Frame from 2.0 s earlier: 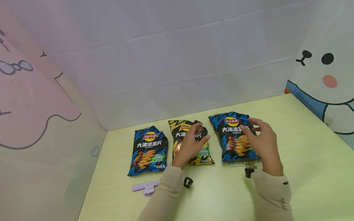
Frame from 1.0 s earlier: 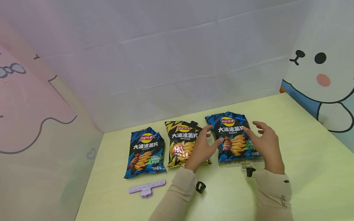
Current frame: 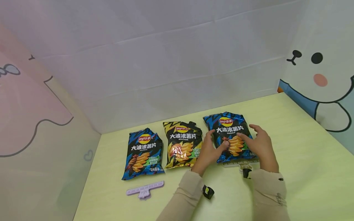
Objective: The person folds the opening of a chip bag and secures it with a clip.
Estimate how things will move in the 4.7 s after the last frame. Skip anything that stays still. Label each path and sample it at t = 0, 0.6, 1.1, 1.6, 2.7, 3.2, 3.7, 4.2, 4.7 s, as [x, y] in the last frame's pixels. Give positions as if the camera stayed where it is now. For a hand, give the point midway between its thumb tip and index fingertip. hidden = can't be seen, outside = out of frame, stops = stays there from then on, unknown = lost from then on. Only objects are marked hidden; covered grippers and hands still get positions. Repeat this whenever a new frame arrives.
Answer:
large blue Lay's chip bag: [230, 137] [230, 137] [229, 137] [230, 136] [229, 135] [229, 133] [228, 130] [226, 128] [225, 125]
right hand: [245, 129] [245, 133] [244, 135] [244, 133] [244, 128] [243, 126] [244, 123] [242, 122] [241, 121]

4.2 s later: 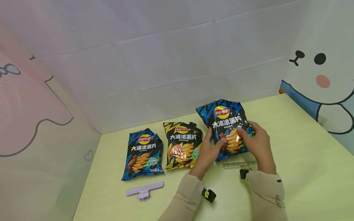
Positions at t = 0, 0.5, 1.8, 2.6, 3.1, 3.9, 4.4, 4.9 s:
large blue Lay's chip bag: [227, 129] [226, 126] [217, 127] [205, 132] [200, 138] [187, 152] [186, 157] [186, 159]
left hand: [216, 131] [214, 129] [204, 131] [193, 138] [188, 145] [174, 157] [169, 159] [166, 157]
right hand: [243, 124] [241, 122] [231, 122] [219, 126] [213, 134] [201, 148] [198, 150] [199, 151]

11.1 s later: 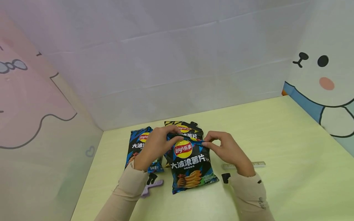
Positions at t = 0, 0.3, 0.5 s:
right hand: [202, 146] [204, 146] [210, 145]

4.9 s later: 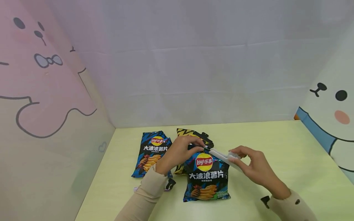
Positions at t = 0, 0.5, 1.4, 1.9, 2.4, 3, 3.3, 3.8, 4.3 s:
large blue Lay's chip bag: [206, 175] [207, 175] [208, 174] [207, 174] [209, 175] [210, 176] [210, 176] [212, 176] [223, 175]
translucent white bag clip: [227, 159] [223, 158] [222, 156] [223, 156] [220, 156] [220, 156] [221, 155] [224, 156] [233, 154]
left hand: [203, 149] [204, 148] [205, 145] [200, 145] [203, 145] [201, 144] [196, 147] [194, 148] [193, 154]
right hand: [229, 157] [225, 155] [224, 154] [225, 155] [223, 154] [222, 153] [223, 152] [225, 152] [235, 148]

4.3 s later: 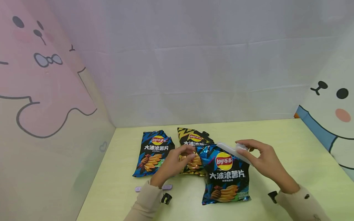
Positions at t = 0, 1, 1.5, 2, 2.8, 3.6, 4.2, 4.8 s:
large blue Lay's chip bag: [225, 174] [235, 169] [241, 165] [242, 159] [242, 152] stops
translucent white bag clip: [235, 153] [245, 147] [250, 143] [248, 137] [246, 134] [245, 135] [246, 138] [246, 138]
left hand: [195, 154] [220, 179] [223, 184] [228, 184] [239, 181] [238, 181] [222, 175] [181, 155]
right hand: [237, 147] [247, 140] [253, 136] [250, 131] [246, 127] [248, 131] [251, 127] [227, 121]

